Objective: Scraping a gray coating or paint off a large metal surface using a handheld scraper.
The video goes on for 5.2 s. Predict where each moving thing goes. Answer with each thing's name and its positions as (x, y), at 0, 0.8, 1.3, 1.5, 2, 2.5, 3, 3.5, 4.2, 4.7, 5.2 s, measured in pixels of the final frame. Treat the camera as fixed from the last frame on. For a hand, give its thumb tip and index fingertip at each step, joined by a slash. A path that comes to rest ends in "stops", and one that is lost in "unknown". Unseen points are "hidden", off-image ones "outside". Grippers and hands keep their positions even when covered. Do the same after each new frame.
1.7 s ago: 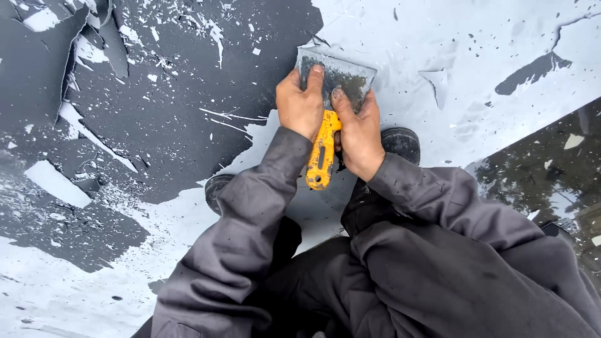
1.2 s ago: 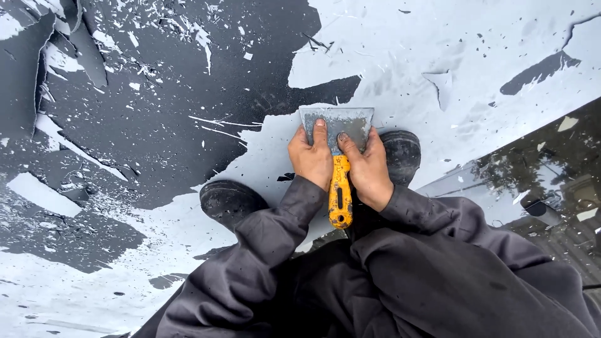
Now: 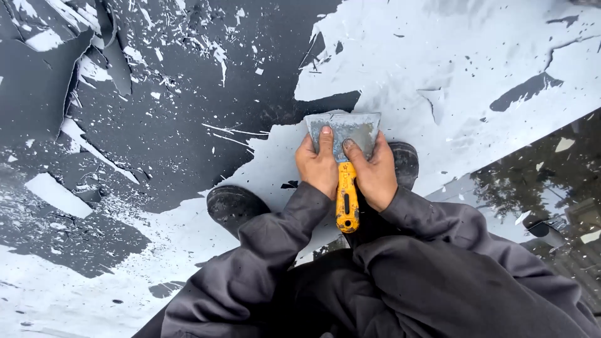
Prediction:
yellow-handled metal scraper: (345, 165) (350, 155) (349, 163) (347, 177) (344, 161) (339, 160) (357, 157) (364, 169) (354, 157) (360, 160) (380, 150)
left hand: (322, 130)/(331, 127) (326, 127)/(332, 125) (323, 133)/(332, 130) (321, 142)/(328, 139) (324, 127)/(330, 126) (321, 114)/(326, 110) (321, 136)/(334, 128) (350, 148)/(352, 150) (337, 131)/(338, 130) (333, 148)/(359, 148) (359, 140)/(386, 148)
right hand: (348, 145)/(353, 129) (349, 132)/(351, 118) (352, 139)/(355, 122) (351, 153)/(355, 141) (345, 140)/(349, 130) (346, 129)/(352, 116) (365, 150)/(375, 141) (366, 150)/(376, 133) (355, 135)/(363, 125) (345, 145)/(347, 120) (369, 127)/(376, 113)

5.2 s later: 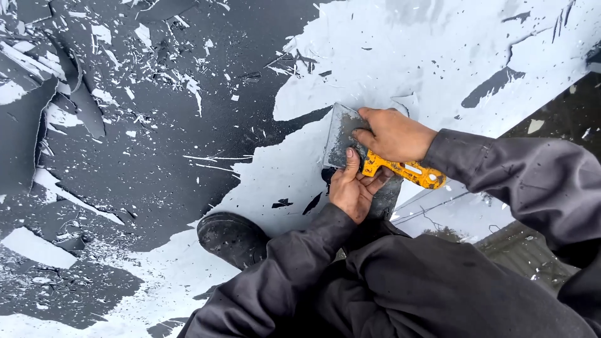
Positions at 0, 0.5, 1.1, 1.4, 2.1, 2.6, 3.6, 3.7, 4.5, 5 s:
yellow-handled metal scraper: (372, 157) (371, 159) (381, 164) (393, 156) (287, 147) (362, 161) (333, 159) (330, 164) (311, 182) (352, 145)
left hand: (349, 149)/(377, 153) (347, 152)/(372, 154) (349, 156)/(372, 153) (355, 155)/(384, 150) (266, 154)/(289, 142) (334, 158)/(347, 160) (302, 151)/(316, 141) (296, 162)/(312, 153) (281, 162)/(278, 163) (325, 129)/(331, 118)
right hand: (359, 136)/(364, 120) (356, 135)/(357, 113) (370, 155)/(369, 120) (406, 171)/(394, 137) (302, 154)/(297, 135) (369, 182)/(364, 166) (341, 173)/(353, 162) (336, 188)/(345, 176) (316, 188)/(316, 197) (330, 152)/(349, 122)

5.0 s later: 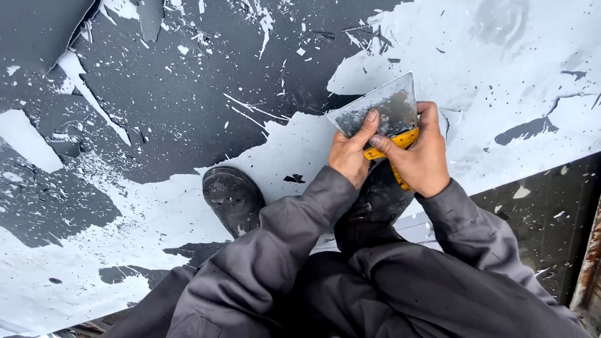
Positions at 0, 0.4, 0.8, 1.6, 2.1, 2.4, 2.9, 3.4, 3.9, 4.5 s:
yellow-handled metal scraper: (391, 137) (382, 115) (377, 126) (376, 122) (371, 143) (384, 119) (365, 135) (367, 156) (412, 116) (435, 126)
left hand: (369, 116)/(374, 109) (355, 95)/(374, 89) (347, 107)/(373, 101) (349, 102)/(373, 99) (345, 117)/(367, 115) (357, 99)/(373, 99) (336, 119)/(360, 114) (351, 123)/(359, 126) (391, 83)/(399, 93) (390, 122)/(399, 134)
right hand: (371, 137)/(397, 114) (373, 111)/(400, 95) (364, 124)/(387, 109) (366, 117)/(388, 106) (360, 133)/(383, 120) (371, 112)/(392, 99) (356, 130)/(377, 111) (368, 155)/(375, 127) (411, 121)/(413, 108) (452, 143)/(438, 120)

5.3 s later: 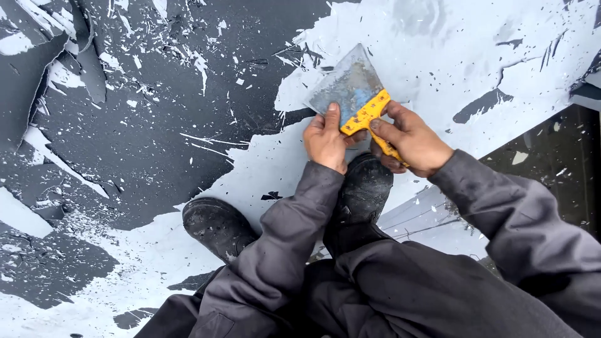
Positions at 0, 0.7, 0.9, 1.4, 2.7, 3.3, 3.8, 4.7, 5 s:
yellow-handled metal scraper: (364, 112) (368, 146) (363, 136) (390, 104) (394, 104) (376, 117) (354, 123) (364, 118) (363, 120)
left hand: (330, 107)/(342, 116) (338, 145)/(360, 147) (340, 141)/(363, 141) (350, 146)/(359, 162) (164, 132)/(165, 137) (163, 133)/(165, 140) stops
right hand: (376, 124)/(369, 121) (372, 147)/(370, 159) (374, 135)/(373, 141) (500, 81)/(463, 109) (478, 87)/(449, 112) (460, 102)/(430, 125) (434, 101)/(409, 131) (461, 96)/(425, 124) (453, 100)/(421, 130)

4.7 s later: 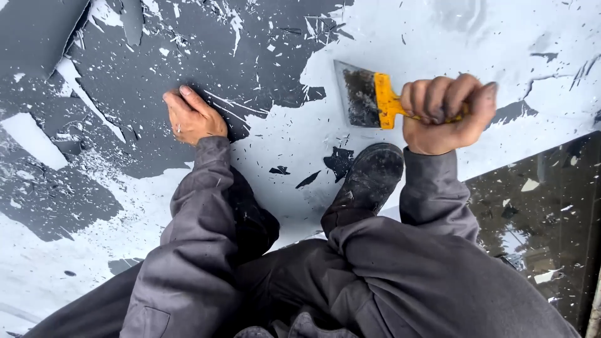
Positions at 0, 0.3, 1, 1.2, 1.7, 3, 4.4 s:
yellow-handled metal scraper: (385, 100) (383, 102) (351, 115) (360, 112) (363, 106) (411, 88) (359, 60)
left hand: (183, 89)/(183, 95) (183, 88)/(183, 97) (183, 86)/(184, 95) (181, 91)/(182, 99) (363, 146)/(343, 92) (393, 122)/(410, 88) (371, 110)/(375, 70)
right hand: (486, 90)/(444, 116) (478, 92)/(438, 121) (456, 101)/(420, 124) (446, 103)/(413, 123) (453, 101)/(415, 126) (526, 83)/(483, 109) (470, 39)/(432, 72)

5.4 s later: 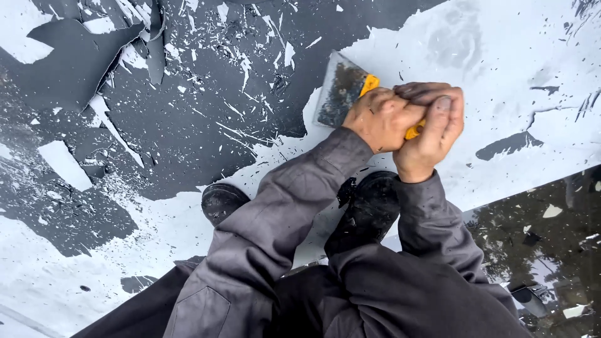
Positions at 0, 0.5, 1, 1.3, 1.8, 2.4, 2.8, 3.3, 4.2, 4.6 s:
yellow-handled metal scraper: (364, 96) (371, 88) (390, 115) (329, 89) (335, 93) (378, 133) (258, 116) (275, 214) (344, 179) (316, 155)
left hand: (416, 129)/(419, 120) (434, 137)/(433, 131) (443, 149)/(443, 146) (387, 134)/(383, 128) (382, 130)/(374, 125) (406, 163)/(405, 155) (322, 168)/(324, 150) (325, 270)/(326, 247) (388, 214)/(391, 209) (365, 190)/(366, 186)
right hand: (440, 108)/(419, 110) (448, 117)/(431, 118) (474, 136)/(451, 133) (398, 111)/(385, 115) (396, 116)/(382, 118) (450, 161)/(442, 158) (410, 172)/(395, 170) outside/(404, 308) (407, 214)/(400, 212) (385, 181)/(373, 182)

